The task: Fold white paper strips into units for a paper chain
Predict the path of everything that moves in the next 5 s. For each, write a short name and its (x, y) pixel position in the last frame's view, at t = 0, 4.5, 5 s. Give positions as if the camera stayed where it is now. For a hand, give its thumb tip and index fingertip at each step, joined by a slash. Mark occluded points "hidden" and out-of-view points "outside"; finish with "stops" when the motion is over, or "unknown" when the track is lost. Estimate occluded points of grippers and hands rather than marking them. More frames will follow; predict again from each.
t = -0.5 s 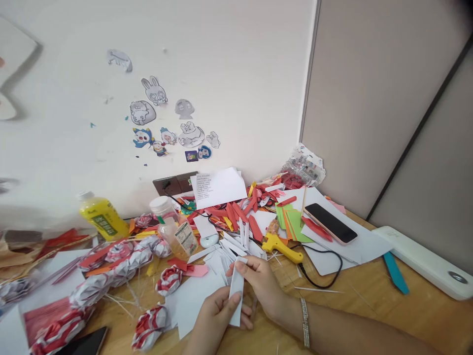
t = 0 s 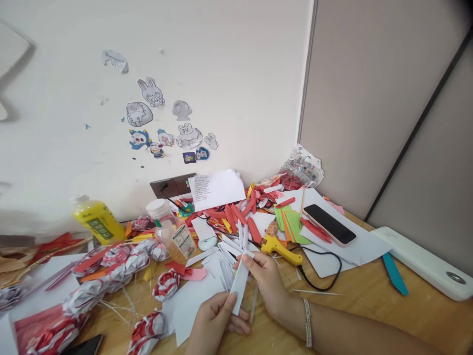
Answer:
white paper strip: (239, 284) (235, 287) (236, 306)
right hand: (244, 254)/(237, 265) (245, 257)/(227, 274) (226, 286)/(226, 276)

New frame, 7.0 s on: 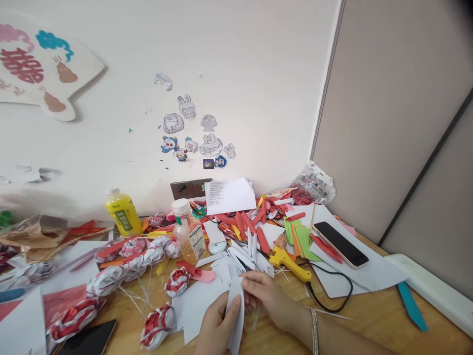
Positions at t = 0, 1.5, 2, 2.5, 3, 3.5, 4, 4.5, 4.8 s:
white paper strip: (238, 314) (239, 324) (238, 326) (242, 337) (241, 330) (248, 325) (228, 265) (232, 270) (229, 267)
left hand: (244, 295)/(246, 313) (241, 295)/(239, 310) (242, 293)/(241, 305) (237, 291)/(236, 308) (235, 288)/(233, 300) (236, 287)/(233, 299) (226, 279)/(218, 286) (235, 285)/(229, 296) (233, 284)/(229, 290)
right hand: (240, 282)/(242, 297) (242, 283)/(245, 294) (239, 286)/(248, 300) (235, 299)/(248, 313) (239, 297)/(244, 308) (242, 289)/(252, 301) (240, 280)/(239, 286) (240, 288)/(237, 279) (238, 297)/(233, 300)

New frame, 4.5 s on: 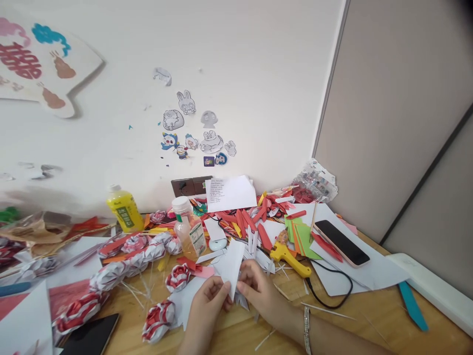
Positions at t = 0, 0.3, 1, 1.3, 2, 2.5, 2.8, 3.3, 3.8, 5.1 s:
white paper strip: (232, 266) (229, 264) (238, 264) (237, 264) (237, 263) (237, 263) (237, 264) (237, 266) (239, 287) (245, 308)
left hand: (234, 281)/(229, 292) (232, 280)/(229, 286) (241, 290)/(236, 295) (242, 292)/(234, 295) (241, 286)/(236, 294) (243, 288)/(237, 294) (244, 289)/(238, 293) (240, 286)/(236, 295) (240, 287)/(239, 296) (237, 282)/(237, 297)
right hand: (239, 284)/(236, 275) (238, 293)/(232, 295) (240, 288)/(239, 282) (242, 287)/(237, 281) (242, 289)/(237, 283) (242, 288)/(237, 283) (243, 288)/(237, 281) (241, 288)/(236, 281) (248, 275)/(246, 274) (241, 291)/(232, 291)

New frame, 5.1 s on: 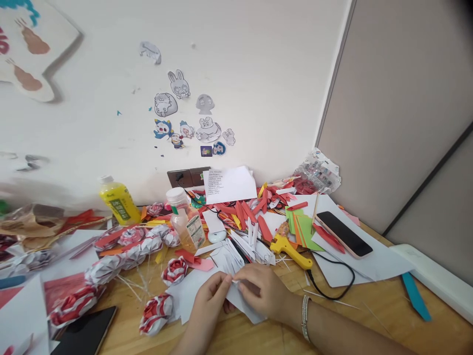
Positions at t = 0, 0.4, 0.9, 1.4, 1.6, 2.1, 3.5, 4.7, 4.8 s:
white paper strip: (244, 301) (246, 300) (248, 300) (244, 293) (236, 274) (235, 260) stops
left hand: (236, 275)/(236, 290) (237, 275)/(237, 289) (239, 279)/(240, 293) (238, 279)/(238, 286) (232, 272)/(230, 274) (232, 273)/(231, 281) (239, 276)/(230, 290) (244, 281)/(232, 290) (243, 281)/(230, 291)
right hand: (241, 284)/(231, 283) (241, 281)/(235, 278) (239, 278)/(239, 282) (244, 274)/(236, 269) (241, 288)/(234, 286) (236, 285)/(233, 284) (239, 278)/(238, 278) (241, 280)/(238, 273) (241, 279)/(236, 272)

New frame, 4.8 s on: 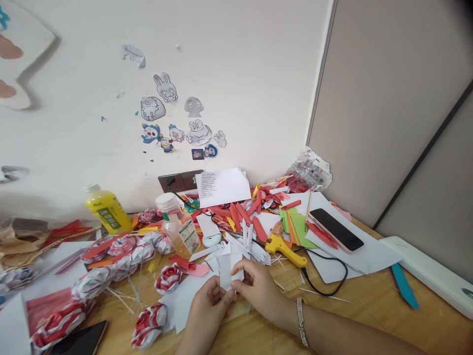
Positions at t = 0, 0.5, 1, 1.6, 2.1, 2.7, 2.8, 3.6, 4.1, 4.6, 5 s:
white paper strip: (230, 267) (224, 267) (227, 270) (230, 275) (230, 276) (234, 287) (234, 287) (233, 286) (232, 286) (233, 289) (231, 281)
left hand: (238, 285)/(225, 296) (232, 278)/(228, 297) (226, 276)/(224, 282) (218, 274)/(221, 266) (218, 277)/(220, 270) (224, 276)/(223, 287) (223, 276)/(222, 288) (222, 277)/(224, 270) (222, 275)/(223, 279) (222, 276)/(222, 292) (218, 273)/(223, 278)
right hand: (237, 283)/(232, 276) (235, 280)/(238, 257) (238, 277)/(235, 275) (240, 266)/(234, 265) (241, 267)/(234, 263) (240, 271)/(235, 269) (239, 272)/(234, 269) (237, 269)/(240, 276) (238, 268)/(242, 275) (237, 269)/(245, 279) (237, 269)/(235, 271)

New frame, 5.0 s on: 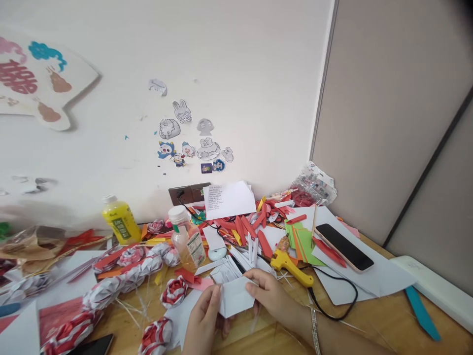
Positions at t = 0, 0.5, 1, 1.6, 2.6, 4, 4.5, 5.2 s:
white paper strip: (237, 297) (238, 296) (240, 301) (238, 303) (242, 306) (244, 319) (243, 309) (245, 303)
left hand: (225, 288)/(229, 293) (229, 291)/(230, 284) (232, 290)/(233, 300) (237, 295)/(237, 299) (236, 293)/(237, 305) (241, 303)/(241, 315) (236, 296)/(238, 309) (235, 294)/(235, 312)
right hand: (244, 284)/(241, 286) (247, 282)/(242, 280) (248, 288)/(242, 288) (245, 293)/(242, 292) (245, 295)/(243, 298) (244, 303)/(238, 306) (247, 293)/(243, 289) (249, 287)/(245, 281)

